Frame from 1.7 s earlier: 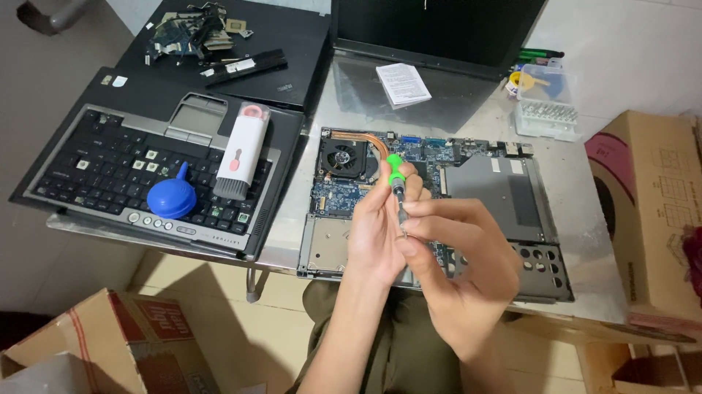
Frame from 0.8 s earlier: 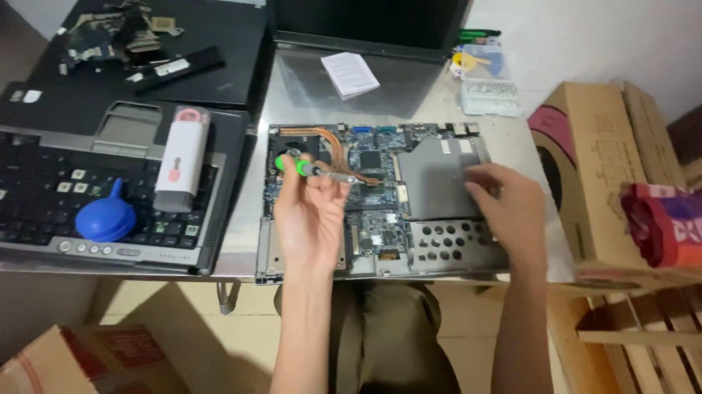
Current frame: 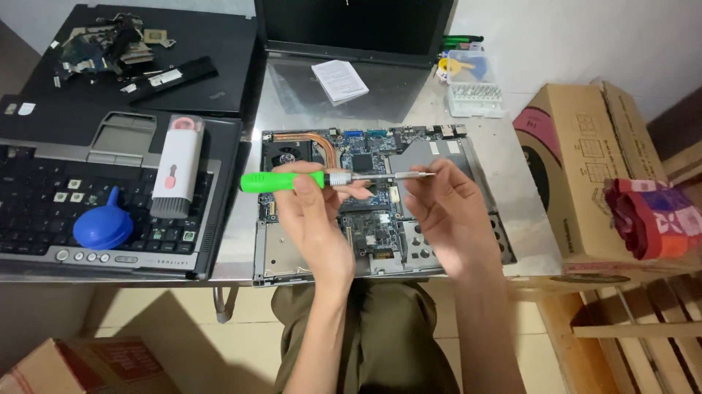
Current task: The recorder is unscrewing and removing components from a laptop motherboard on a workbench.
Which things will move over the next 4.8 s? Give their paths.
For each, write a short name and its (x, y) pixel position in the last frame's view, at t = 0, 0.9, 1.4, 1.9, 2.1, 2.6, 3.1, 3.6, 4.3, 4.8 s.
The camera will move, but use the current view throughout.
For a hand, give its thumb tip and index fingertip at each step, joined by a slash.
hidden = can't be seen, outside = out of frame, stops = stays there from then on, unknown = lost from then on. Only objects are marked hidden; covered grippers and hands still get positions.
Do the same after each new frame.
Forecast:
green-handled screwdriver: (331, 178) (346, 195) (290, 179) (175, 196) (156, 202) (154, 196) (166, 197) stops
left hand: (290, 179)/(314, 167) (317, 205)/(335, 186) (251, 187)/(269, 170) (123, 211)/(155, 188) (102, 218)/(137, 195) (109, 207)/(140, 187) (124, 200)/(161, 186) stops
right hand: (446, 169)/(435, 169) (461, 170)/(442, 154) (427, 165)/(412, 161) (321, 207)/(311, 230) (285, 220)/(320, 248) (283, 236)/(303, 239) (292, 223)/(297, 225) (298, 213)/(299, 230) (304, 219)/(297, 224) (285, 241)/(273, 243)

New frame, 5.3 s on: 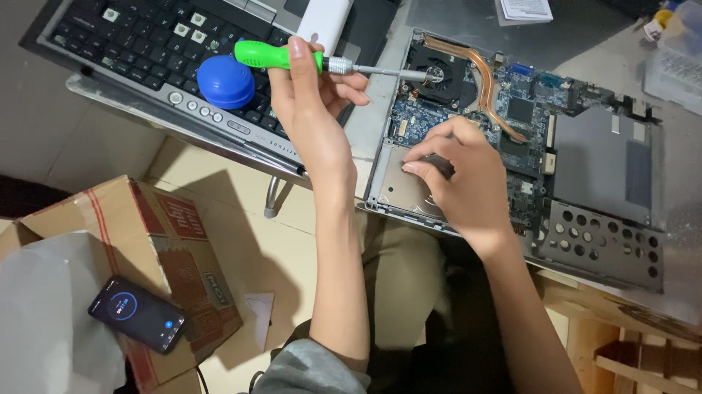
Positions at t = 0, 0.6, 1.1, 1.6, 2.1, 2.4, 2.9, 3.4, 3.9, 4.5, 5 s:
green-handled screwdriver: (329, 65) (330, 64) (333, 63) (374, 102) (391, 110) (397, 112) (407, 116) (411, 116) (382, 114) (362, 115) (358, 115)
left hand: (291, 50)/(323, 45) (293, 51)/(325, 44) (298, 47)/(325, 43) (385, 95)/(383, 82) (404, 103)/(398, 84) (413, 106)/(405, 86) (424, 111)/(409, 65) (426, 119)/(408, 60) (397, 109)/(391, 94) (376, 112)/(376, 98) (372, 111)/(372, 98)
right hand: (411, 167)/(408, 161) (417, 172)/(413, 165) (424, 182)/(414, 175) (449, 174)/(418, 162) (437, 178)/(417, 165) (437, 179)/(418, 165) (438, 179)/(415, 167) (416, 162)/(405, 149) (438, 179)/(433, 166) (431, 167)/(421, 162) (423, 163)/(417, 158)

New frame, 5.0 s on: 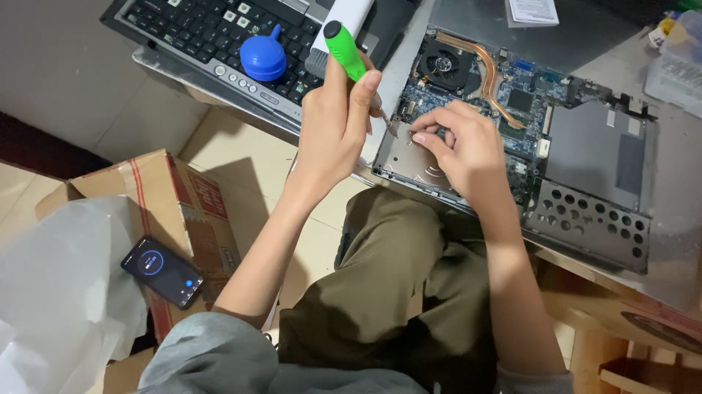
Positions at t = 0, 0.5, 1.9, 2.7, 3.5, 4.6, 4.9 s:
left hand: (371, 74)/(374, 68) (370, 73)/(371, 65) (365, 75)/(366, 62) (365, 75)/(359, 43) (364, 76)/(360, 53) stops
right hand: (422, 139)/(417, 135) (419, 141)/(416, 139) (419, 138)/(426, 145) (421, 145)/(420, 141) (415, 147)/(418, 144) (417, 144)/(423, 149) (415, 141)/(427, 146)

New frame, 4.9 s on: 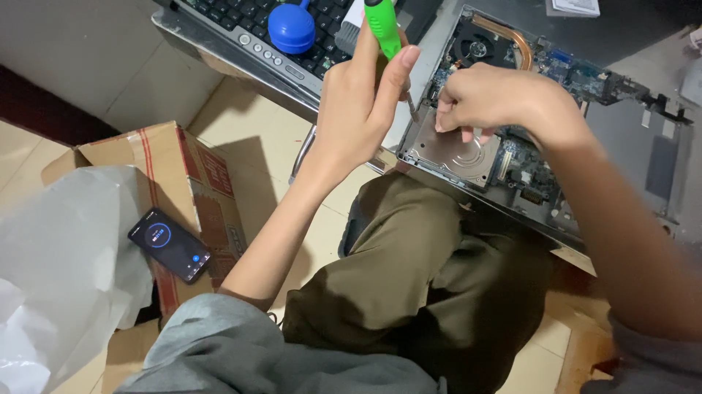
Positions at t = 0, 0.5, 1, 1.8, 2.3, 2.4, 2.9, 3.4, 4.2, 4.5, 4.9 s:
green-handled screwdriver: (395, 59) (396, 59) (397, 60) (423, 67) (429, 69) (431, 69) (474, 50) (422, 48) (399, 75) (400, 73) (403, 71)
left hand: (408, 53)/(406, 29) (411, 53)/(407, 24) (411, 55)/(410, 30) (437, 62)/(433, 39) (442, 62)/(441, 43) (445, 61)/(442, 43) (493, 44)/(488, 6) (430, 37)/(436, 25) (407, 70)/(406, 64) (410, 68)/(411, 61) (413, 64)/(415, 60)
right hand: (445, 129)/(457, 136) (448, 126)/(454, 136) (445, 129)/(454, 131) (450, 124)/(459, 127) (448, 127)/(455, 123) (448, 127)/(456, 124) (455, 127)/(448, 121) (456, 140)/(445, 123) (444, 135)/(443, 129) stops

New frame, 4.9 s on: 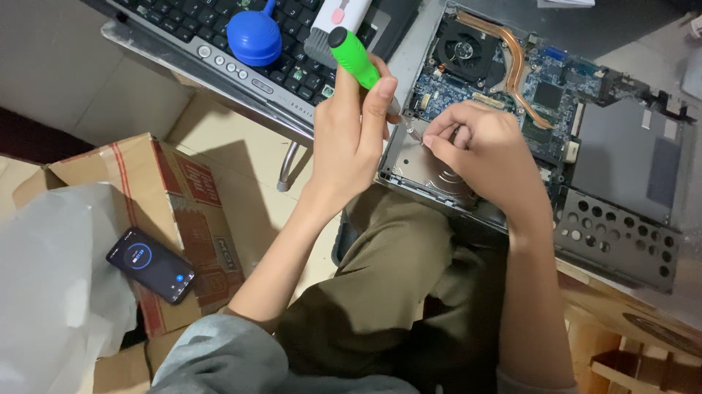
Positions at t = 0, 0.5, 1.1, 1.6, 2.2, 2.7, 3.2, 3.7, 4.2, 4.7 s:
green-handled screwdriver: (376, 88) (382, 87) (457, 80) (465, 88) (464, 87) (463, 87) (469, 99) (472, 96) (452, 91) (461, 93)
left hand: (386, 82)/(389, 74) (392, 81)/(396, 69) (470, 84)/(472, 18) (536, 41)/(525, 25) (541, 27)/(535, 9) (551, 25)/outside (518, 55)/(556, 41) (540, 64)/(545, 23) (523, 44)/(530, 15) (530, 49)/(517, 27)
right hand: (433, 145)/(429, 141) (432, 146)/(428, 143) (441, 140)/(429, 126) (429, 143)/(430, 121) (439, 122)/(433, 110) (437, 109)/(433, 69) (435, 114)/(437, 80) (425, 108)/(452, 79) (432, 138)/(415, 125) (438, 141)/(422, 129)

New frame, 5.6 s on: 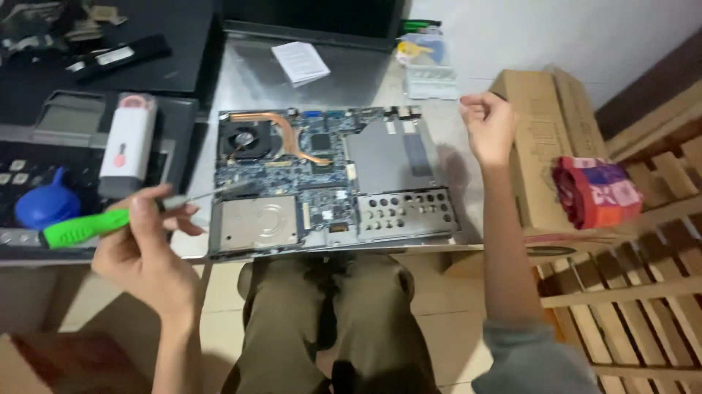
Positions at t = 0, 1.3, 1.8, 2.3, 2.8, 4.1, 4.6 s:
green-handled screwdriver: (156, 208) (122, 244) (112, 253) (114, 254) (110, 257) (172, 207) (178, 202)
left hand: (143, 197)/(169, 188) (96, 241)/(135, 227) (87, 250)/(124, 235) (89, 252)/(125, 238) (82, 252)/(124, 239) (169, 201)/(187, 195) (175, 199)/(191, 196)
right hand: (463, 114)/(458, 104) (301, 218)/(297, 220) (263, 192)/(263, 193) (255, 194)/(261, 199) (268, 198)/(261, 193) stops

